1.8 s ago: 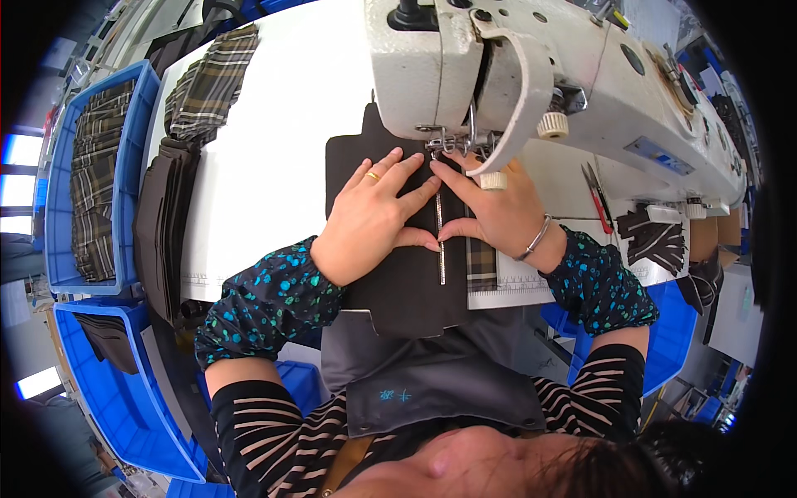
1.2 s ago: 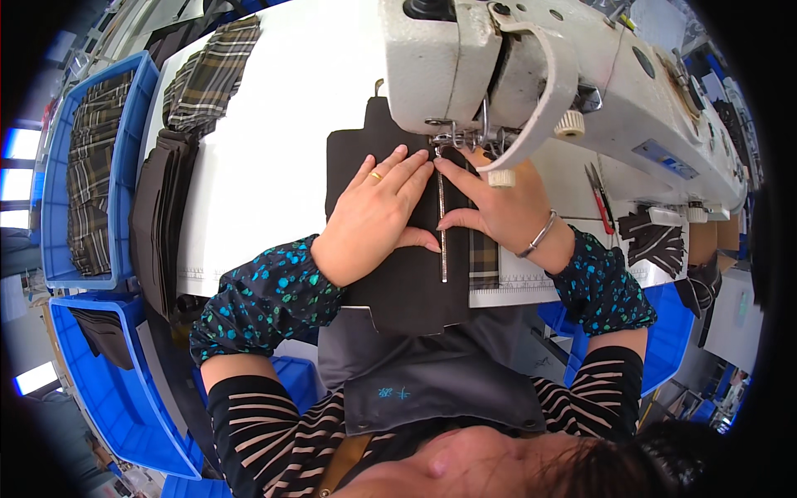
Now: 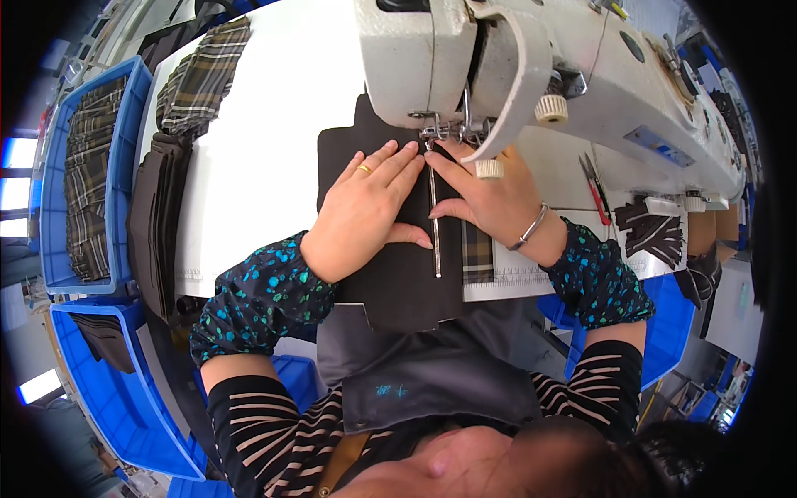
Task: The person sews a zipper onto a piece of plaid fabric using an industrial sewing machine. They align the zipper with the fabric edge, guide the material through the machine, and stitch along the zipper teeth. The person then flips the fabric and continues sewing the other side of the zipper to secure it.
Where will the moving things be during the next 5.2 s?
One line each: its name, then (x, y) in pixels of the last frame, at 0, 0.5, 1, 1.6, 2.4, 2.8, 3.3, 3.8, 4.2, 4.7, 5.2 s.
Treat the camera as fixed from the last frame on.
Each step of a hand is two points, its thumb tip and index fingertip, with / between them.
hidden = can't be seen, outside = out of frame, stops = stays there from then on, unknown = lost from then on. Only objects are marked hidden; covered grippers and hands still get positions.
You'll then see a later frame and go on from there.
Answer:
left hand: (422, 241)/(417, 157) (419, 229)/(417, 154) (422, 232)/(417, 157) (429, 192)/(400, 115) (440, 222)/(429, 153) (438, 221)/(427, 151) (444, 218)/(433, 151) (442, 215)/(429, 149) (439, 216)/(427, 149) (423, 214)/(419, 152) (419, 210)/(420, 156)
right hand: (435, 216)/(431, 156) (438, 220)/(431, 163) (444, 235)/(433, 170) (446, 230)/(434, 165) unknown

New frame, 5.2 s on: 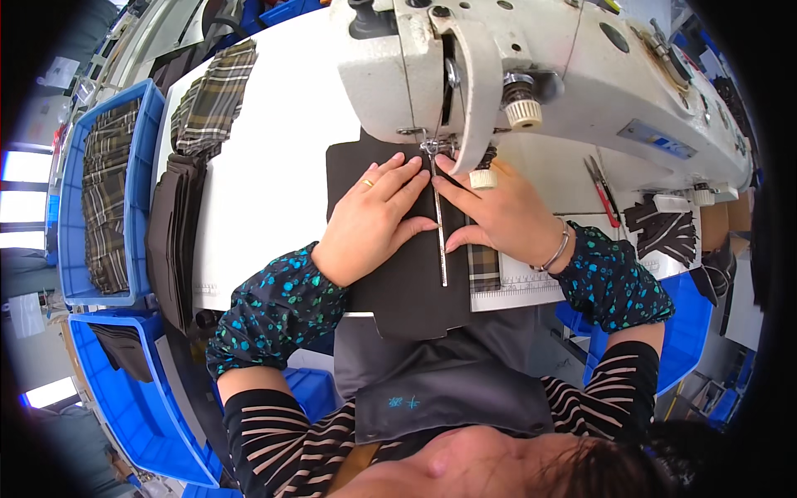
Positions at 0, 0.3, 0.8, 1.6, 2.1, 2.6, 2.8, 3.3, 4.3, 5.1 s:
dark brown zipper panel with plaid lining: (418, 215) (418, 215) (418, 213) (416, 218) (416, 211) (418, 208) (418, 207) (416, 197) (409, 167) (410, 165)
left hand: (427, 223)/(425, 170) (426, 231)/(423, 170) (428, 230)/(421, 172) (427, 250)/(429, 186) (426, 242)/(428, 180) (428, 238)/(425, 175) unknown
right hand: (452, 251)/(442, 188) (450, 249)/(443, 187) (487, 162)/(487, 140) (449, 248)/(442, 187) (449, 241)/(441, 182) (448, 235)/(448, 182) (448, 234)/(449, 183) (456, 254)/(450, 194) (452, 233)/(459, 187) (445, 250)/(442, 202)

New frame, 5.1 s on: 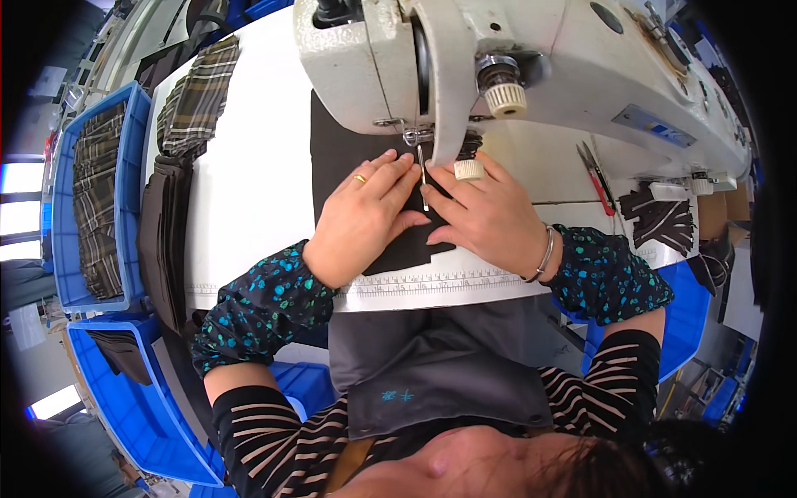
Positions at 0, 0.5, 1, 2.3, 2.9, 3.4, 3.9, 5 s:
dark brown zipper panel with plaid lining: (396, 156) (394, 142) (390, 149) (391, 150) (390, 149) (382, 145) (375, 147) (367, 138)
left hand: (416, 221)/(415, 167) (412, 216)/(412, 177) (402, 228)/(416, 185) (399, 230)/(420, 198) (420, 233)/(425, 194) (414, 205)/(422, 178) (412, 208)/(418, 176) (412, 188)/(414, 166)
right hand: (435, 241)/(430, 193) (433, 222)/(434, 181) (445, 245)/(451, 228) (447, 233)/(453, 232) (450, 218)/(438, 191) (449, 205)/(433, 176) (447, 203)/(448, 196) (446, 179)/(446, 163)

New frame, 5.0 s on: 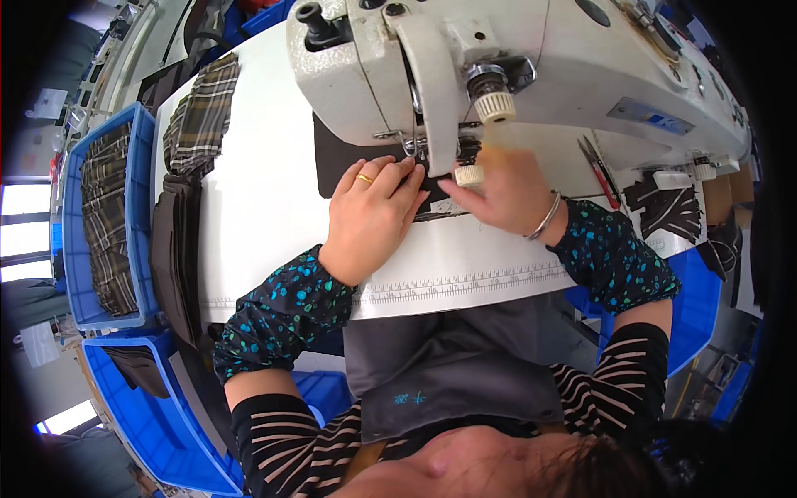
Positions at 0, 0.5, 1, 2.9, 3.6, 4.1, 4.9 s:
dark brown zipper panel with plaid lining: (371, 147) (369, 146) (366, 150) (361, 146) (489, 154) (490, 152) (498, 151)
left hand: (418, 193)/(419, 171) (417, 184)/(418, 162) (424, 199)/(416, 165) (417, 185)/(413, 158) (419, 192)/(416, 164) (422, 189)/(418, 165) (443, 169)/(461, 136)
right hand: (450, 182)/(450, 167) (441, 191)/(449, 176) (444, 188)/(463, 181) (451, 169)/(459, 156) (447, 229)/(442, 197) unknown

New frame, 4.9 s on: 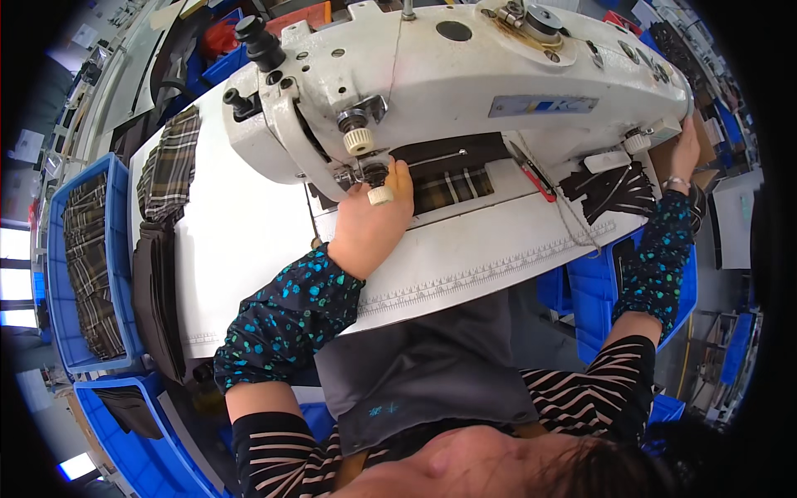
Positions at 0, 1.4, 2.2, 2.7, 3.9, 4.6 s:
dark brown zipper panel with plaid lining: (430, 172) (395, 177) (400, 174) (399, 176) stops
left hand: (382, 196)/(394, 164) (343, 253)/(341, 234) (332, 183)/(344, 153) (326, 188)/(342, 158) (365, 222)/(362, 193) (365, 221)/(363, 191)
right hand: (680, 115)/(678, 111) (396, 198)/(387, 187) (407, 193)/(397, 182) (396, 218)/(384, 190) (648, 100)/(637, 91) (688, 74)/(681, 67)

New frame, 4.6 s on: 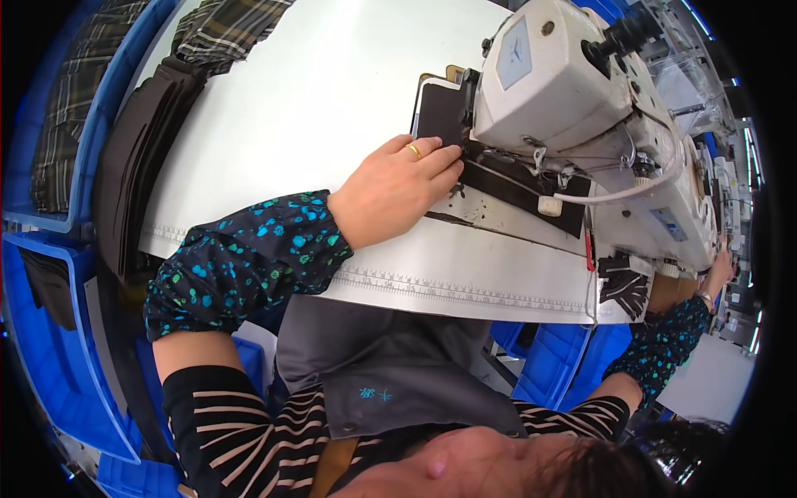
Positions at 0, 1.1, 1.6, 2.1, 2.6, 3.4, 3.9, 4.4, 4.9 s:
right hand: (720, 242)/(718, 233) (711, 271)/(709, 265) (700, 272)/(702, 267) (692, 294)/(695, 276) (470, 184)/(467, 173) (480, 184)/(477, 175) (473, 175)/(500, 180) (472, 176)/(500, 180) (491, 190)/(493, 178)

